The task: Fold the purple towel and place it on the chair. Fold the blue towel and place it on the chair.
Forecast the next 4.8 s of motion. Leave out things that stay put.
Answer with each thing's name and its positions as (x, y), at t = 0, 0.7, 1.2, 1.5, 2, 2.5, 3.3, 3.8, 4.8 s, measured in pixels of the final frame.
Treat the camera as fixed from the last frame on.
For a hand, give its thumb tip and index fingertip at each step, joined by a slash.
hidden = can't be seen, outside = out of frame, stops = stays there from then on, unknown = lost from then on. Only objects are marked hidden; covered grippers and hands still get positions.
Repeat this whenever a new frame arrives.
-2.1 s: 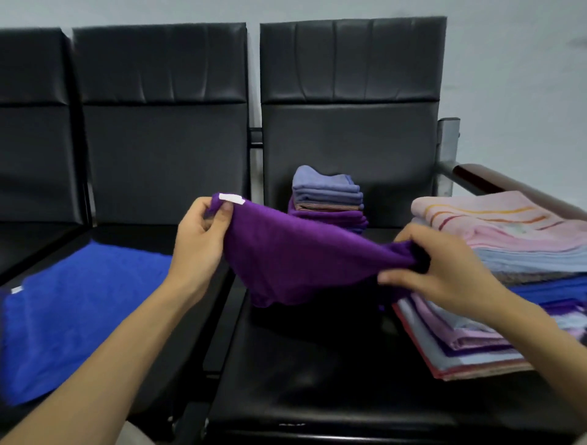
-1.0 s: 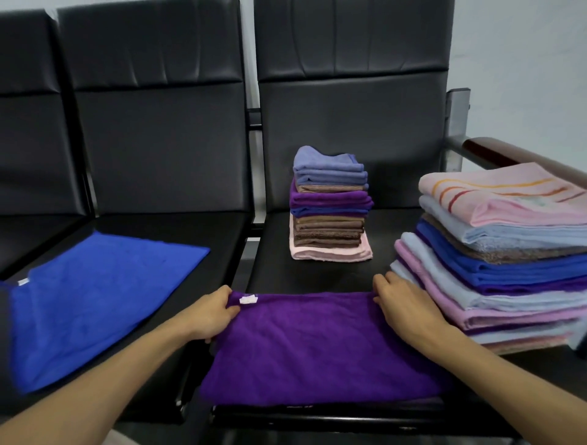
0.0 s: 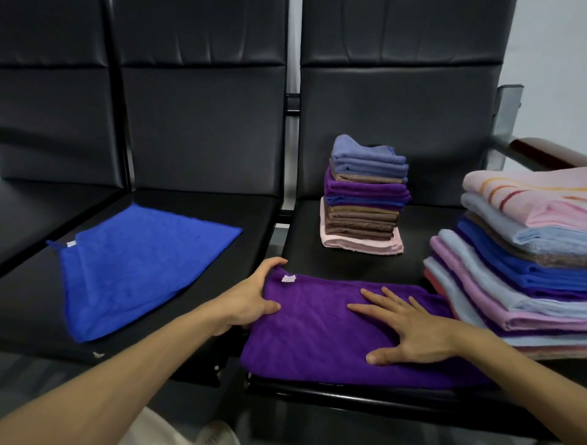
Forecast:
purple towel: (339, 332) (317, 328) (352, 333) (352, 336) (350, 324) (365, 279) (371, 128) (355, 153) (368, 148)
blue towel: (139, 261) (139, 261) (139, 261) (139, 261) (139, 261) (139, 261) (139, 261) (139, 261) (149, 251)
left hand: (281, 305)/(290, 261) (279, 260)/(293, 237) (383, 289)/(389, 279) (398, 300)/(413, 285) (334, 315)/(303, 317) (330, 251)/(337, 248) (353, 119)/(355, 98) (332, 151)/(336, 141) (158, 311)/(156, 290)
right hand: (367, 363)/(346, 306) (318, 323)/(308, 284) (412, 283)/(402, 282) (416, 298)/(410, 302) (375, 318)/(391, 313) (398, 261)/(418, 236) (392, 105)/(402, 84) (383, 143)/(378, 135) (184, 268)/(184, 268)

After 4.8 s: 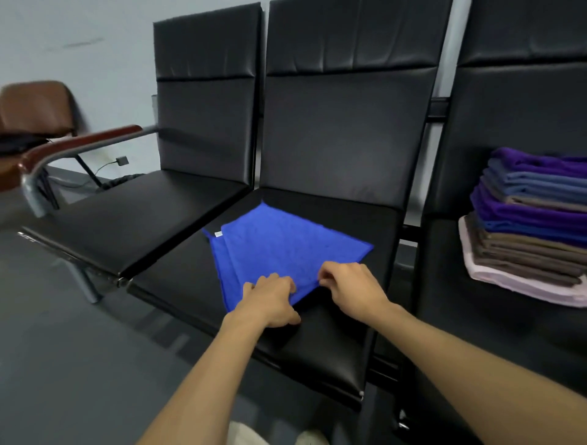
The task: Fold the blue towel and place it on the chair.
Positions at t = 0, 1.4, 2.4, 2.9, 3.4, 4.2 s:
blue towel: (280, 250) outside (510, 368) (509, 373) (522, 374) (563, 394)
left hand: (298, 314)/(293, 291) (474, 112)/(497, 108) (418, 290)/(424, 296) (414, 296)/(409, 297) (426, 319)/(420, 278) (582, 326)/(584, 295)
right hand: (323, 275)/(321, 275) outside outside (552, 375)/(544, 338) outside/(532, 351) outside

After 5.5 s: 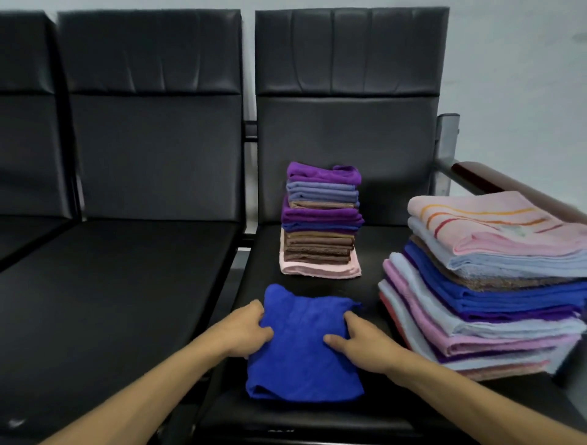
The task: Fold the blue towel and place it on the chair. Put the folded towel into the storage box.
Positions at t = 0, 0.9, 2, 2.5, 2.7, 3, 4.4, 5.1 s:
blue towel: (305, 347) (506, 181) (492, 212) (491, 204) (487, 199) (478, 222) (432, 280) (386, 247)
stack of large folded towels, mostly pink and light blue: (491, 284) (491, 284) (491, 284) (491, 284) (491, 284) (491, 284) (461, 319) (412, 287)
left hand: (273, 327)/(266, 324) (446, 170)/(446, 166) (411, 170)/(415, 190) (424, 162)/(423, 168) (430, 181)/(419, 183) (452, 198)/(423, 224) (415, 237)/(398, 288) (372, 216)/(368, 255)
right hand: (324, 333)/(332, 328) (546, 152)/(559, 131) (448, 155)/(442, 164) (485, 137)/(484, 143) (524, 173)/(521, 180) (514, 210)/(516, 224) (465, 233)/(445, 289) (417, 224)/(407, 258)

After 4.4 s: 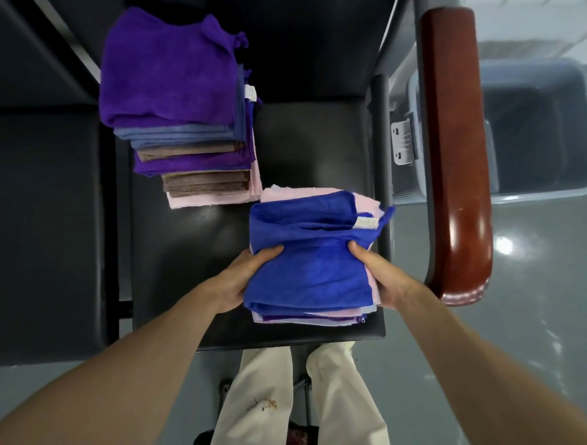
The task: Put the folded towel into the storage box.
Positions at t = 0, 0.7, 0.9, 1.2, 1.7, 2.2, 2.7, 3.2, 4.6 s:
blue towel: (312, 255) (264, 226) (232, 193) hidden hidden outside (516, 103) (443, 122) (449, 118)
stack of large folded towels, mostly pink and light blue: (312, 314) (274, 298) (250, 300) (378, 351) hidden outside (510, 152) (441, 155) (450, 157)
left hand: (288, 250)/(285, 248) (237, 228)/(248, 237) (178, 195)/(219, 206) unknown
right hand: (343, 248)/(328, 251) (298, 225)/(294, 230) (284, 193)/(284, 200) outside/(412, 88) unknown

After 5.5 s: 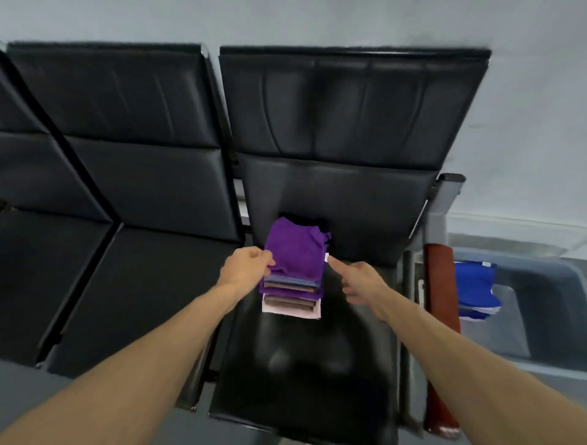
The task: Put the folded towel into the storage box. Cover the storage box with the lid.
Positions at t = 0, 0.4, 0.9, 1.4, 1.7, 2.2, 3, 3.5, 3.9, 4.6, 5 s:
purple towel: (296, 249) (295, 252) (292, 280) (295, 317) (332, 345) (539, 386) (565, 297) (554, 290) (514, 294) (523, 295) (523, 295)
stack of small folded towels, mostly brown and slate blue: (292, 296) (293, 299) (294, 318) (297, 357) (325, 386) (490, 426) (535, 341) (535, 330) (503, 326) (507, 329) (507, 329)
white plastic box lid: (518, 235) (518, 235) (518, 235) (518, 235) (518, 235) (518, 235) (518, 235) (518, 235) (518, 235) (518, 232) (504, 245)
left hand: (274, 253)/(279, 264) (287, 236)/(261, 239) (282, 269)/(276, 277) (284, 310)/(280, 311) (325, 342)/(314, 338) (543, 386)/(495, 364) (568, 294)/(544, 289) (552, 287)/(544, 289) (512, 293)/(507, 295) (519, 224)/(512, 212) (501, 236)/(490, 231)
right hand: (324, 257)/(336, 274) (299, 244)/(327, 256) (296, 279)/(303, 279) (306, 318)/(310, 312) (348, 355)/(354, 338) outside/(549, 372) outside/(570, 295) (576, 288)/(561, 292) (524, 291)/(522, 292) (557, 227)/(547, 218) (536, 239)/(535, 238)

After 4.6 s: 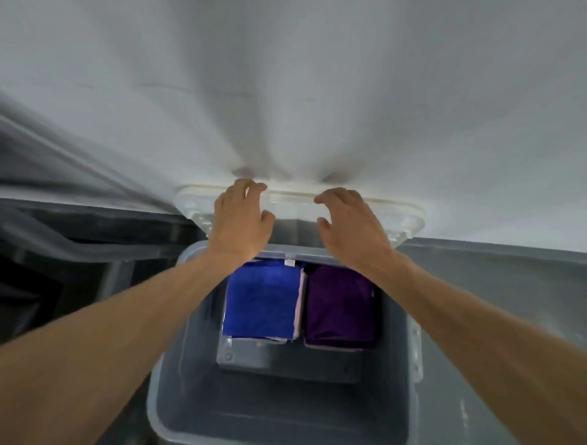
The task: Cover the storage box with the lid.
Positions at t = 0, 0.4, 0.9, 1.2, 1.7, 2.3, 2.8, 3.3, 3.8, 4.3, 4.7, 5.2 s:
white plastic box lid: (298, 216) (291, 236) (296, 264) (285, 310) (286, 345) (286, 339) (285, 341) (284, 345) (284, 343) (285, 342) (284, 346) (286, 336)
left hand: (264, 207)/(263, 182) (250, 229)/(247, 216) (242, 287)/(243, 258) (218, 390)/(222, 348) outside/(228, 440) (219, 433)/(227, 419) (166, 367)/(163, 372) (181, 338)/(152, 329) (172, 342)/(154, 327) (169, 348)/(158, 332) (291, 368)/(303, 331) (334, 401)/(333, 340)
right hand: (322, 214)/(316, 193) (309, 233)/(319, 228) (311, 297)/(321, 276) (294, 404)/(303, 363) outside outside (195, 371)/(182, 332) (203, 361)/(185, 326) (200, 364)/(185, 327) (195, 361)/(188, 328) (340, 353)/(325, 345) (386, 355)/(413, 354)

